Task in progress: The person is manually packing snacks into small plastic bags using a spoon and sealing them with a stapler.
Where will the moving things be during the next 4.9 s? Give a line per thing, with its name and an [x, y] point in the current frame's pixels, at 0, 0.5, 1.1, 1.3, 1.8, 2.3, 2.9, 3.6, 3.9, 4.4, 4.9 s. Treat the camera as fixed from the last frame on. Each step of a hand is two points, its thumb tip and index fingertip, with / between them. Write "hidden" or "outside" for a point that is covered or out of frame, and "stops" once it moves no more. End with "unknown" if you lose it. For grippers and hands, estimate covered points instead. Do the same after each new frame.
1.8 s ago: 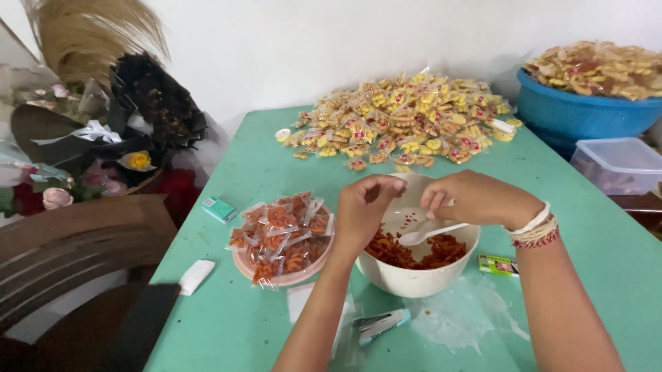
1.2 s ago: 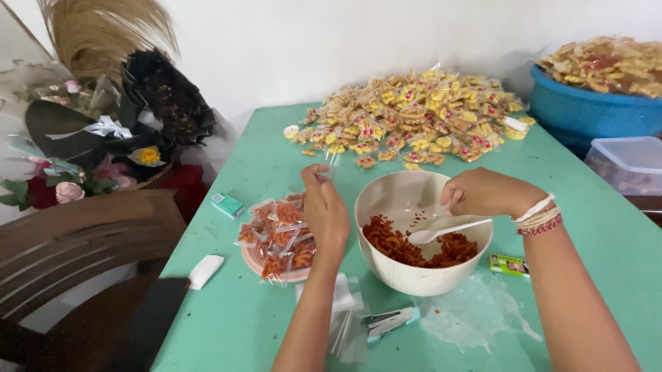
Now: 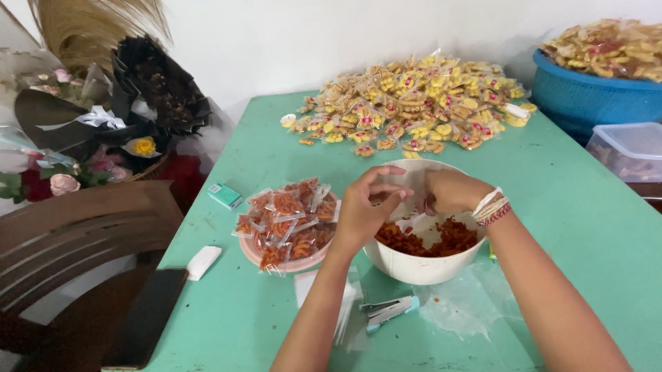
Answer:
white plastic spoon: [418, 218] [418, 207] [418, 207] [424, 197] [455, 158] [474, 142] [462, 148] [460, 147] [464, 146] [422, 179] [412, 198]
right hand: [428, 210]/[433, 205] [429, 203]/[426, 198] [428, 204]/[423, 202] [435, 193]/[428, 192] [472, 150]/[464, 154] [491, 137]/[481, 137] [477, 147]/[467, 147] [476, 146]/[465, 143] [495, 142]/[470, 142] [428, 188]/[421, 182] [431, 204]/[430, 196]

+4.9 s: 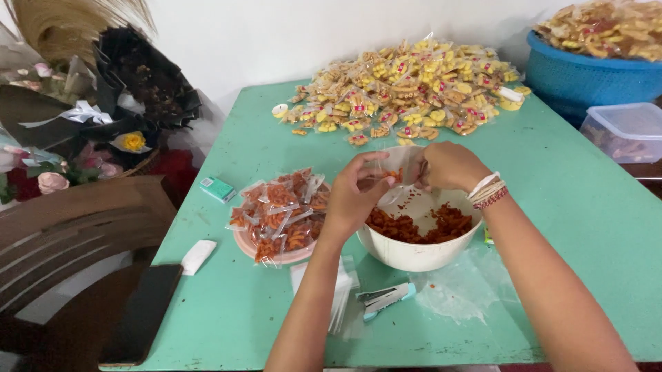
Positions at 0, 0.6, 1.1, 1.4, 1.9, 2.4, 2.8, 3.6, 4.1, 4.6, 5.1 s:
white plastic spoon: [405, 187] [416, 180] [410, 181] [416, 175] [441, 127] [450, 122] [449, 122] [452, 119] [452, 121] [446, 130] [418, 164]
right hand: [424, 192]/[424, 184] [431, 173]/[428, 173] [423, 181]/[420, 166] [426, 170]/[423, 169] [463, 120]/[464, 124] [471, 120]/[471, 120] [468, 119]/[470, 120] [469, 116]/[474, 117] [471, 118]/[472, 117] [480, 120]/[458, 122] [420, 160]/[417, 159]

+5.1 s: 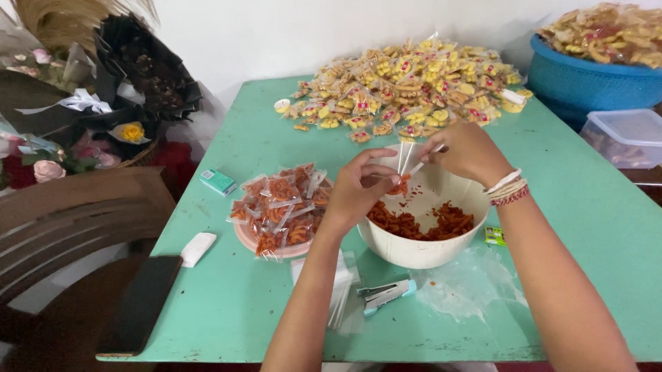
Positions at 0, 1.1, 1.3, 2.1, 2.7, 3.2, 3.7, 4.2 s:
white plastic spoon: [422, 163] [430, 152] [444, 136] [465, 114] [465, 115] [463, 117] [453, 123] [452, 128]
right hand: [424, 159]/[420, 158] [447, 138]/[442, 140] [465, 125]/[459, 126] [491, 98]/[491, 102] [491, 98]/[492, 102] [490, 100]/[489, 103] [476, 113]/[477, 109] [477, 116]/[474, 113]

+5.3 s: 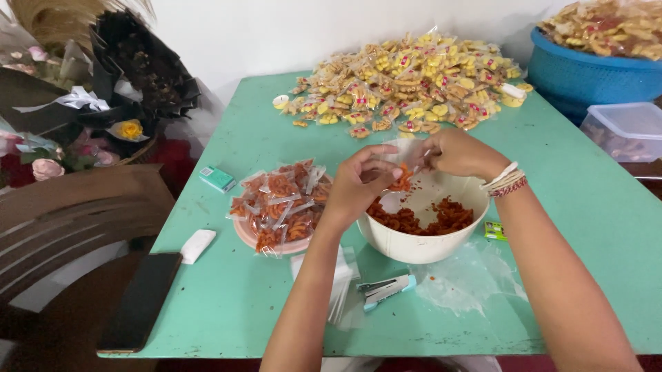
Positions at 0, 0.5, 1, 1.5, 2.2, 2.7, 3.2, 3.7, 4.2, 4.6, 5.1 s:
white plastic spoon: [416, 169] [417, 170] [419, 160] [428, 126] [451, 101] stops
right hand: [422, 162]/[413, 161] [421, 161]/[412, 164] [429, 146]/[424, 145] [455, 108]/[448, 103] [488, 79]/[480, 78] [490, 78]/[480, 77] [489, 78]/[481, 77] [491, 75]/[482, 76] stops

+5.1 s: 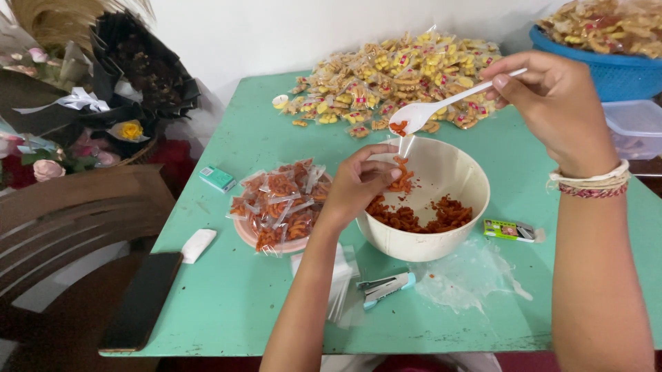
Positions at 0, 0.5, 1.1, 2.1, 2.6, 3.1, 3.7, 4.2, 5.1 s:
white plastic spoon: [454, 98] [454, 98] [456, 126] [463, 196] stops
small clear plastic bag: [400, 168] [400, 168] [399, 167] [403, 167] [407, 164] [407, 167] [410, 169] [416, 167] [427, 186]
left hand: [399, 171]/[398, 151] [400, 170]/[398, 150] [400, 169]/[397, 152] [400, 162]/[401, 150] [404, 159]/[400, 147] [400, 155]/[399, 149] [404, 162]/[402, 147] [404, 159]/[399, 138] [410, 167]/[420, 153]
right hand: [494, 76]/[484, 77] [495, 74]/[485, 77] [485, 102]/[473, 112] [390, 166]/[396, 152] [404, 156]/[400, 147] [404, 160]/[401, 149] [405, 164]/[409, 166] [410, 162]/[414, 160] [444, 166]/[435, 153]

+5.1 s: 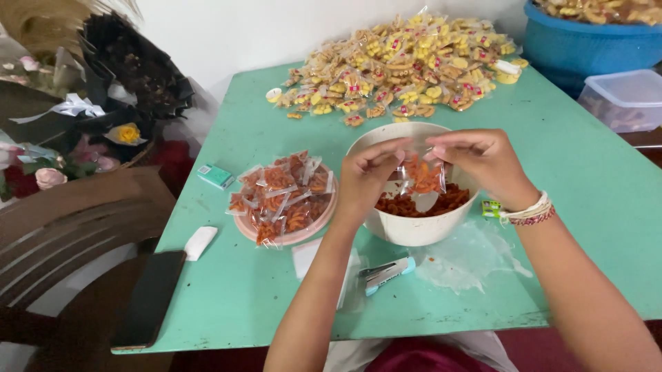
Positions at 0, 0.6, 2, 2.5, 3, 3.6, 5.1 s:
small clear plastic bag: [421, 172] [426, 173] [431, 178] [437, 191] [437, 177] [399, 166] [389, 162]
light blue stapler: [388, 274] [388, 274] [388, 274] [388, 274] [388, 274] [388, 274] [428, 247]
left hand: [402, 154]/[412, 139] [410, 161]/[416, 144] [407, 164]/[413, 149] [412, 175]/[423, 169] [419, 172]/[425, 159] [419, 157]/[401, 125] [413, 160]/[397, 130]
right hand: [436, 151]/[428, 139] [432, 160]/[426, 139] [439, 158]/[433, 148] [445, 169]/[439, 163] [444, 162]/[440, 148] [426, 172]/[420, 169] [443, 266]/[430, 250]

